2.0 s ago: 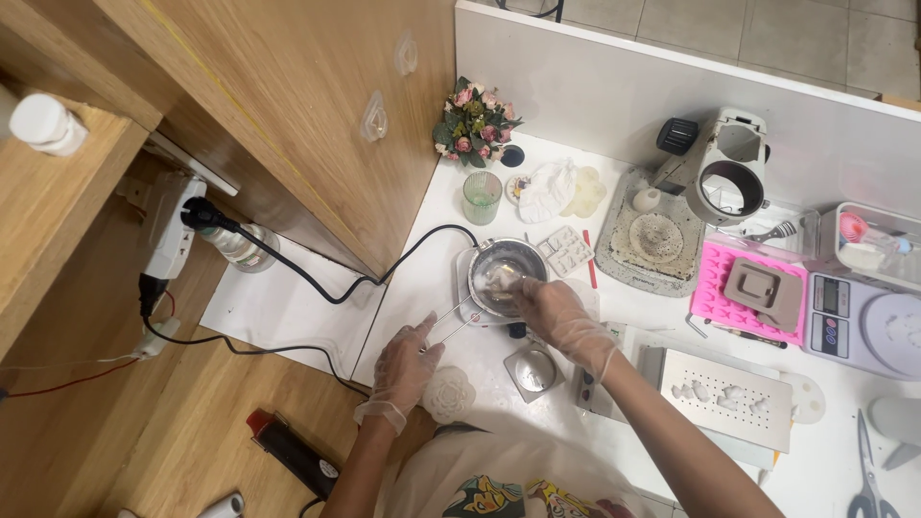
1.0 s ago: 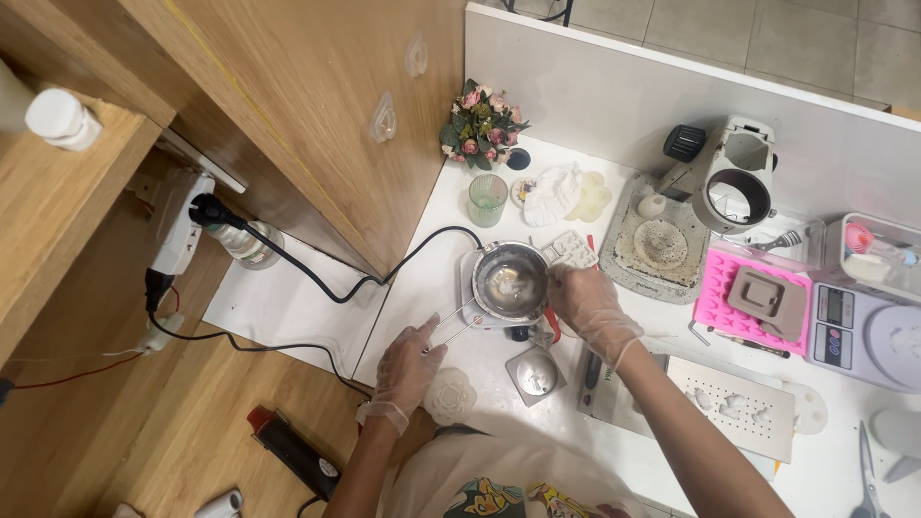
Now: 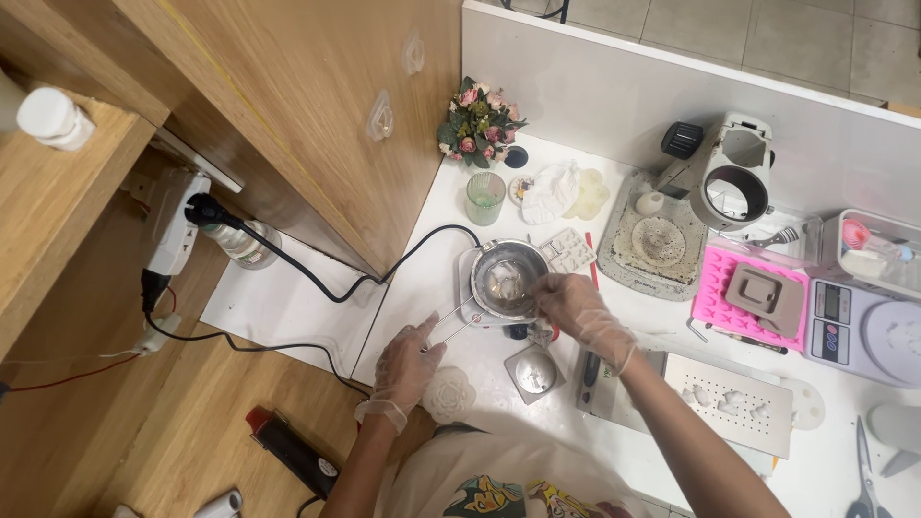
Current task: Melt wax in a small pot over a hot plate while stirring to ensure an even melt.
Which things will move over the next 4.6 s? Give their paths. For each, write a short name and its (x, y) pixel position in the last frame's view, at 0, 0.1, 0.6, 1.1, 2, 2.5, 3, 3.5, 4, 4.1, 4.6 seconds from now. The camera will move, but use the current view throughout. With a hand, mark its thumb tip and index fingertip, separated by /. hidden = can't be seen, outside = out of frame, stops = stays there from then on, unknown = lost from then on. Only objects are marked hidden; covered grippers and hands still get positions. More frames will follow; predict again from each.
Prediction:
small gold stirring spoon: (524, 289) (514, 284) (517, 297) (530, 298) (527, 281) (528, 287) (528, 285) (528, 287) (522, 292) (529, 288) (540, 270)
right hand: (542, 294)/(535, 292) (532, 292)/(524, 291) (533, 296)/(530, 296) (550, 294)/(543, 292) (537, 282)/(536, 271) (545, 294)/(539, 283) (546, 290)/(541, 282) (545, 292)/(540, 287) (541, 293)/(537, 289) (545, 289)/(540, 283) (558, 274)/(556, 268)

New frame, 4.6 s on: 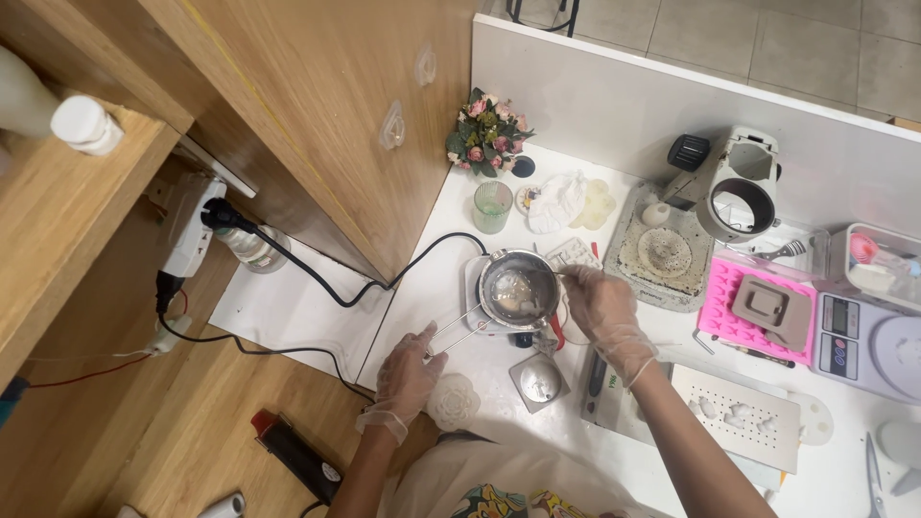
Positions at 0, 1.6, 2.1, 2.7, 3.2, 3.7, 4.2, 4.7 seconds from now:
small gold stirring spoon: (544, 275) (547, 288) (538, 282) (545, 279) (549, 293) (542, 287) (538, 297) (527, 299)
right hand: (562, 279)/(559, 274) (566, 296)/(563, 290) (561, 288)/(556, 279) (565, 282)/(566, 274) (580, 291)/(566, 290) (566, 287)/(563, 283) (570, 299)/(559, 300) (545, 303)/(544, 295)

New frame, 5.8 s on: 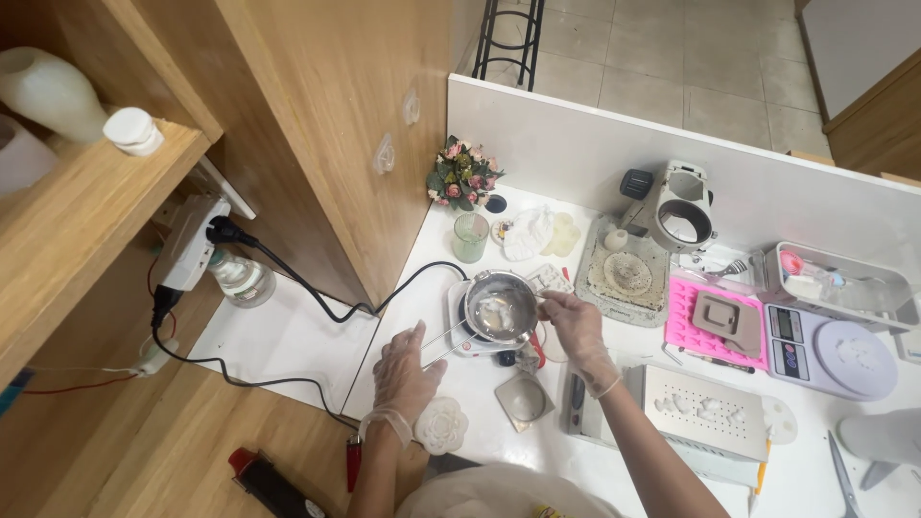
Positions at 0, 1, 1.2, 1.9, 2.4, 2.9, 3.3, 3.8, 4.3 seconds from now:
small gold stirring spoon: (527, 298) (530, 315) (527, 301) (516, 303) (525, 300) (533, 307) (515, 319) (530, 303) (527, 331)
left hand: (445, 364)/(418, 323) (444, 360)/(439, 333) stops
right hand: (549, 303)/(544, 296) (542, 318)/(536, 313) (543, 303)/(540, 300) (535, 309)/(531, 304) (543, 304)/(542, 301) (550, 308)/(544, 308) (529, 320)/(522, 316) (550, 300)/(544, 298) (554, 317)/(544, 320)

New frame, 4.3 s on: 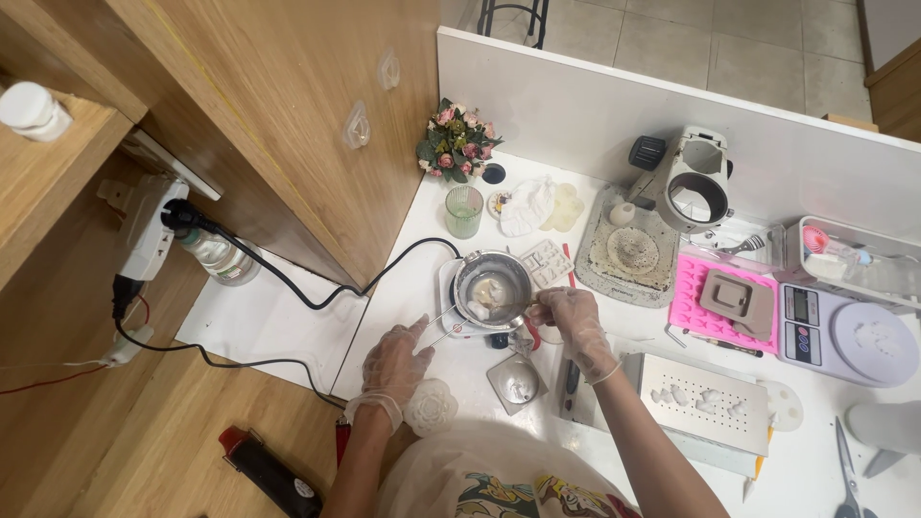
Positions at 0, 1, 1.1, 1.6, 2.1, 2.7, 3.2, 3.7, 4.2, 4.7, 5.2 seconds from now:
small gold stirring spoon: (518, 309) (513, 305) (517, 298) (522, 296) (514, 289) (501, 290) stops
right hand: (547, 295)/(536, 298) (541, 299)/(537, 302) (550, 295)/(543, 296) (552, 289)/(545, 292) (537, 285)/(532, 290) (519, 299)/(515, 291) (515, 301)/(510, 293) (512, 302)/(506, 294) (507, 299)/(506, 293) (515, 302)/(510, 294) (519, 299)/(514, 293)

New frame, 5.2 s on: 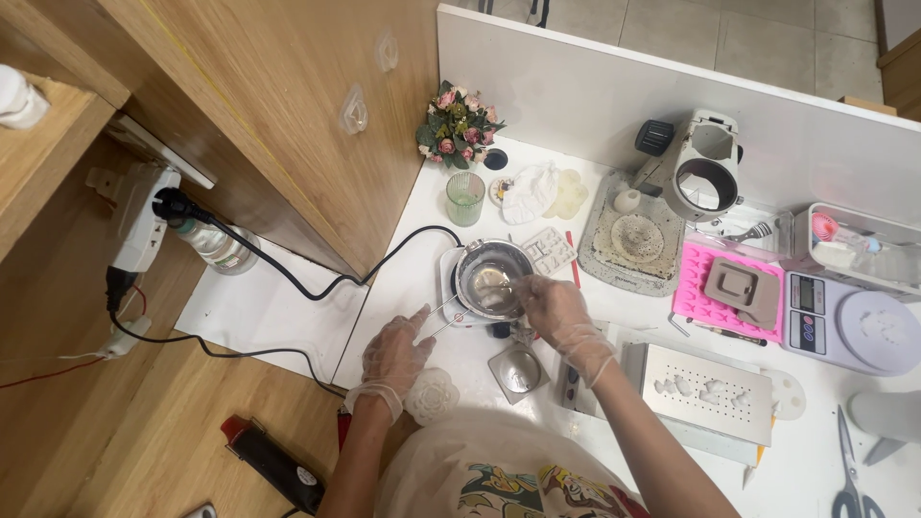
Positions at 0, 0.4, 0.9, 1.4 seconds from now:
left hand: (431, 341)/(423, 307) (432, 342)/(423, 308) (434, 342)/(416, 306) (399, 388)/(373, 350)
right hand: (522, 290)/(517, 283) (531, 289)/(527, 285) (536, 296)/(533, 290) (536, 321)/(531, 291)

